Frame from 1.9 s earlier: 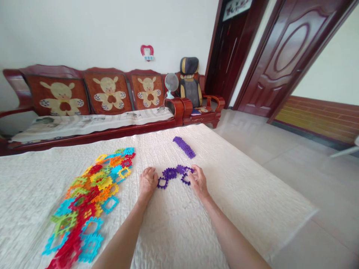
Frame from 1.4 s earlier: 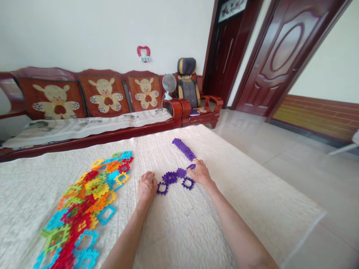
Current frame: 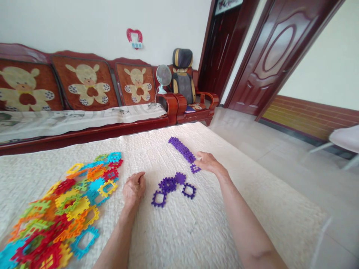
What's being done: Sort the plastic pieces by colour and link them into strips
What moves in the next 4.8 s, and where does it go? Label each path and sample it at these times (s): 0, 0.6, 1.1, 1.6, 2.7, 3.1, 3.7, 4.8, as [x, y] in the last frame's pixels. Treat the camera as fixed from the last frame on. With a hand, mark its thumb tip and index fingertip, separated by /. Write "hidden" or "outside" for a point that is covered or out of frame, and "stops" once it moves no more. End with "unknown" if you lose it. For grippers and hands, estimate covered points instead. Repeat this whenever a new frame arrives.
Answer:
small purple plastic piece: [195, 168] [195, 166] [193, 160] hidden hidden hidden hidden hidden
solid purple plastic piece: [180, 178] [180, 178] [180, 178] [180, 178] [196, 163] [195, 162] [195, 163] hidden
purple square frame piece: [169, 184] [169, 184] [169, 184] [169, 184] [169, 184] [169, 184] [169, 184] [178, 174]
right hand: [197, 164]/[196, 163] [194, 170]/[196, 163] [192, 164]/[193, 154] [187, 167]/[185, 164] [197, 169]/[194, 157] [197, 167]/[193, 156] [197, 167]/[192, 156] [179, 173]/[175, 172]

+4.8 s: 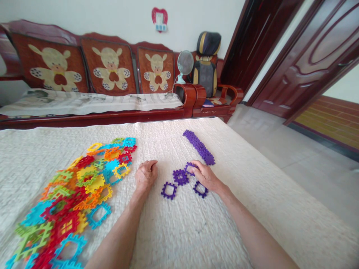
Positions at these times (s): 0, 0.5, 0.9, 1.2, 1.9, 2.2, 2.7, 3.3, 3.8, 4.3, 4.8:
purple square frame piece: [191, 169] [193, 172] [204, 164] [212, 163] hidden hidden hidden hidden hidden hidden hidden
purple square frame piece: [200, 189] [200, 189] [200, 189] [200, 189] [200, 189] [200, 188] [184, 177] [187, 177] [207, 175] [220, 172] [216, 168]
purple window piece: [180, 177] [180, 177] [180, 177] [180, 177] [180, 177] [180, 177] [180, 177] [184, 178] [197, 176] stops
purple square frame piece: [169, 191] [169, 191] [169, 191] [169, 191] [169, 191] [169, 191] [168, 188] [174, 184] [186, 181] stops
left hand: [153, 165]/[156, 163] [153, 165]/[156, 163] [153, 165]/[156, 163] [153, 165]/[156, 163] [152, 165]/[156, 162] [162, 176]/[161, 168] [170, 195]/[169, 180] [174, 190]/[174, 176] [171, 181]/[171, 171] [160, 180]/[165, 174] [160, 180]/[165, 174]
right hand: [192, 169]/[188, 167] [191, 176]/[189, 165] [203, 169]/[199, 157] [215, 168]/[207, 155] [198, 178]/[193, 169] [200, 195]/[198, 181] [185, 187]/[181, 173] [188, 188]/[184, 173] [207, 181]/[205, 169] [223, 177]/[221, 175] [217, 175]/[216, 165]

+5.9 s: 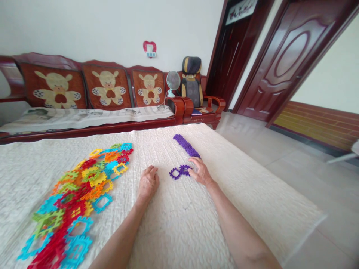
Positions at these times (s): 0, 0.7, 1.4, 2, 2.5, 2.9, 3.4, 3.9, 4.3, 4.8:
purple window piece: [186, 170] [187, 167] [194, 173] [200, 164] [200, 160] [199, 161] hidden hidden hidden hidden
left hand: [154, 174]/[158, 170] [155, 175]/[158, 170] [155, 174]/[159, 170] [155, 174]/[158, 170] [155, 174]/[159, 171] [155, 174]/[158, 170] [155, 174]/[159, 170] [155, 174]/[159, 170] [155, 173]/[158, 170] [142, 178]/[146, 175]
right hand: [190, 170]/[188, 162] [189, 167]/[186, 166] [195, 173]/[191, 169] [200, 171]/[200, 161] [197, 163]/[201, 157] [196, 164]/[199, 158] [188, 176]/[183, 169] [187, 168]/[182, 167] [184, 170]/[182, 165] [182, 176]/[184, 166]

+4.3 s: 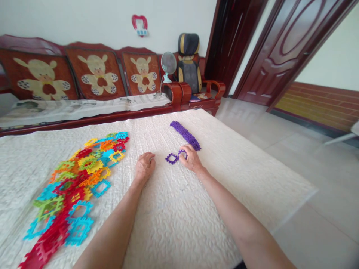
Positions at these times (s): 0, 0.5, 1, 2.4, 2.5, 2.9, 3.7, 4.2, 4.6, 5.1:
purple square frame piece: [183, 155] [181, 156] [182, 156] [197, 147] hidden hidden hidden hidden hidden hidden
purple square frame piece: [172, 158] [172, 158] [172, 158] [172, 158] [172, 158] [169, 158] [176, 160] [198, 148] [198, 150] hidden
left hand: [152, 159]/[155, 156] [139, 164]/[143, 161] stops
right hand: [181, 155]/[179, 150] [179, 160]/[181, 151] [180, 160]/[184, 153] [196, 151]/[197, 143] [192, 154]/[190, 146] [173, 163]/[170, 158] [173, 163]/[175, 153] [194, 150]/[198, 142] [194, 150]/[200, 142] [172, 152]/[170, 148]

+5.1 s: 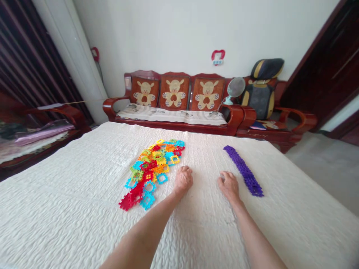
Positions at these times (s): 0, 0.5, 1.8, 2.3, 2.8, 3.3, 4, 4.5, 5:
blue triangle piece: hidden hidden hidden hidden hidden [173, 154] [191, 161] stops
left hand: [188, 175]/[192, 175] [188, 175]/[192, 172] [177, 179]/[182, 176] [165, 163]/[166, 161] [164, 164]/[162, 162] [174, 157]/[172, 150] [164, 164]/[164, 160] [164, 153]/[164, 149] [165, 163]/[167, 161]

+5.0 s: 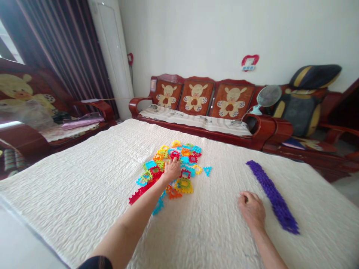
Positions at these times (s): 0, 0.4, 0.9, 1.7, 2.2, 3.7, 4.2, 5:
blue triangle piece: hidden hidden hidden [196, 152] [208, 165] stops
left hand: [179, 167]/[181, 165] [180, 160]/[180, 159] [178, 156]/[179, 157] [193, 155]/[193, 152] [195, 160]/[192, 157] [187, 158]/[185, 153] [180, 165]/[181, 160] [149, 172]/[150, 169]

